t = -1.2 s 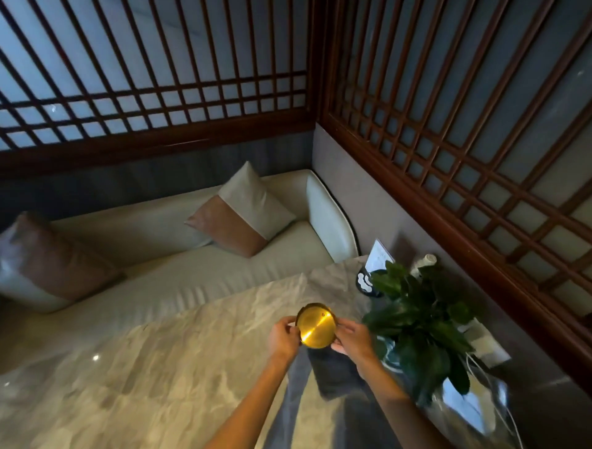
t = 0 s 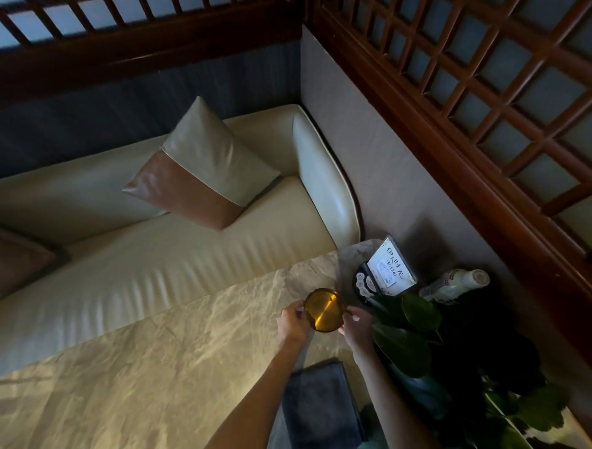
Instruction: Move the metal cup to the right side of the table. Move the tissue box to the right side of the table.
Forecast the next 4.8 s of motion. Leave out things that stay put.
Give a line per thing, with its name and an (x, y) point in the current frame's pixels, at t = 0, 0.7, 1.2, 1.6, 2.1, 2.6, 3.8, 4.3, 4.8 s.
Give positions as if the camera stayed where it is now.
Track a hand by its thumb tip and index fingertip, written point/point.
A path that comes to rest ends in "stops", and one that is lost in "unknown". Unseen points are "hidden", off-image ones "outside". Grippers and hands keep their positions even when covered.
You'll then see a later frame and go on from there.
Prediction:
left hand: (303, 317)/(309, 306) (298, 313)/(291, 307) (126, 406)/(125, 389) outside unknown
right hand: (344, 321)/(341, 319) (347, 310)/(349, 305) (216, 367)/(234, 332) outside outside outside outside outside outside

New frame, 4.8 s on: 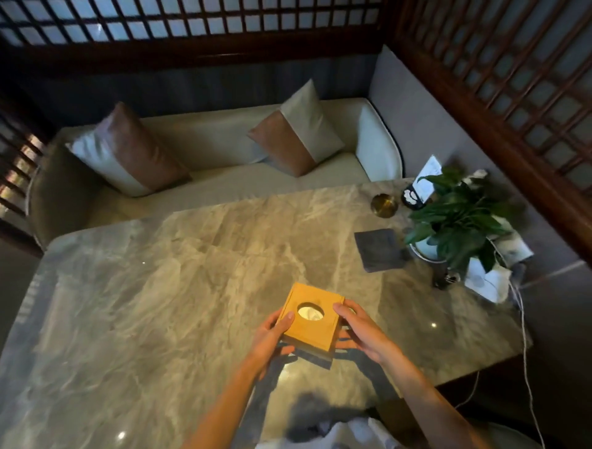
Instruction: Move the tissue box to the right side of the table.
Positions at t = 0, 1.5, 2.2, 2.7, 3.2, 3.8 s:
square wooden tissue box: (311, 319) (459, 313) (457, 322) stops
left hand: (295, 317)/(296, 315) (467, 323)/(455, 307) (469, 337)/(458, 316) (468, 338)/(455, 319) (468, 335)/(454, 316) (462, 332)/(451, 320)
right hand: (332, 306)/(333, 307) (472, 316)/(465, 300) (471, 328)/(461, 310) (472, 329)/(462, 310) (472, 329)/(461, 314) (471, 319)/(461, 317)

